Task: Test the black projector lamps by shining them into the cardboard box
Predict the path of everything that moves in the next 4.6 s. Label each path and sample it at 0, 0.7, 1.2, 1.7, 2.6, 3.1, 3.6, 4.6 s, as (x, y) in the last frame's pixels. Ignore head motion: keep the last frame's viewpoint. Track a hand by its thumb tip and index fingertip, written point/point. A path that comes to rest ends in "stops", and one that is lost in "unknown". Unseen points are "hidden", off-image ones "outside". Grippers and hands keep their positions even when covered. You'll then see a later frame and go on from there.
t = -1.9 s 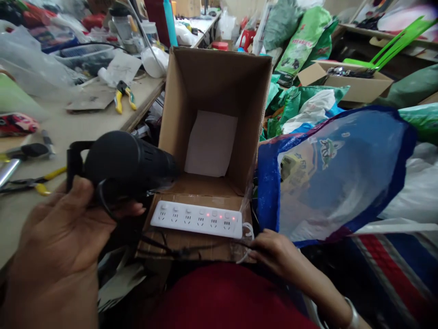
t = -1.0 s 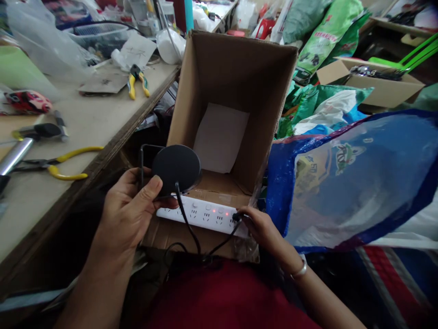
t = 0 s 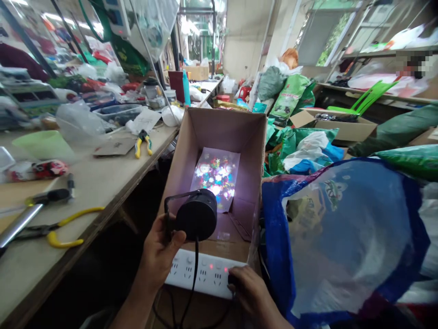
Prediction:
black projector lamp: (197, 215) (214, 225) (237, 261) (247, 281) (238, 241) hidden hidden hidden
left hand: (182, 232)/(174, 219) (204, 256)/(199, 243) (229, 307)/(226, 262) (217, 286)/(228, 265) (238, 251)/(237, 223) unknown
right hand: (234, 286)/(227, 276) (247, 258)/(243, 249) (260, 299)/(248, 250) (275, 326)/(250, 250) unknown

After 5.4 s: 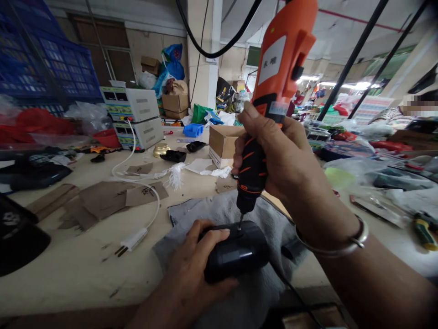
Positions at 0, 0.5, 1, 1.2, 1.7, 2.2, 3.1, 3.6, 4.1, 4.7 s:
black projector lamp: (235, 250) (235, 245) (233, 252) (233, 251) (240, 256) (241, 251) (240, 251) (237, 255) outside hidden
orange electric screwdriver: (272, 105) (266, 121) (310, 89) (376, 93) (421, 101) (298, 105) (278, 110) (295, 97) (221, 104) hidden
left hand: (225, 277)/(229, 236) (228, 270)/(231, 231) (226, 268)/(215, 231) (233, 289)/(227, 235) (222, 240)/(231, 234) (243, 275)/(235, 236) (241, 277)/(237, 237) (230, 286)/(234, 238) outside/(303, 290) unknown
right hand: (239, 103)/(247, 131) (237, 125)/(245, 150) (284, 86)/(283, 116) (331, 101)/(330, 126) unknown

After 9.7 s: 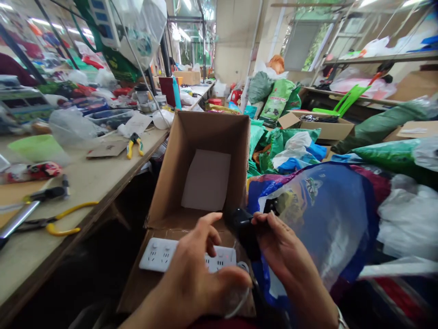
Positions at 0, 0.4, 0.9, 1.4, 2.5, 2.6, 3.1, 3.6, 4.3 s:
black projector lamp: (245, 230) (230, 242) (217, 251) (209, 244) (183, 230) (186, 226) (191, 230) (190, 231) (218, 241)
left hand: (239, 263)/(219, 217) (237, 254)/(234, 229) (204, 249)/(200, 225) (194, 227)/(192, 215) (150, 205)/(161, 227) (154, 203)/(163, 225) (164, 203)/(169, 225) (170, 218)/(168, 241) (221, 287)/(219, 268)
right hand: (268, 214)/(259, 219) (243, 232)/(234, 235) (259, 231)/(259, 232) (265, 255)/(271, 261) (226, 267)/(218, 268) (224, 267)/(218, 268) (221, 269)/(218, 262) unknown

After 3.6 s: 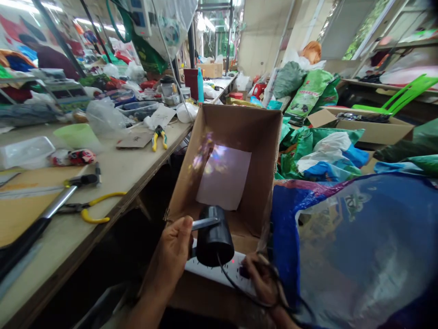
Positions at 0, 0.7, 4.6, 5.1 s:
black projector lamp: (214, 237) (244, 252) hidden hidden
large blue woven bag: (359, 251) (359, 251) (342, 232) (336, 220)
left hand: (193, 219)/(189, 243) (248, 308)/(249, 288) (257, 235)/(272, 218) (253, 235)/(270, 217)

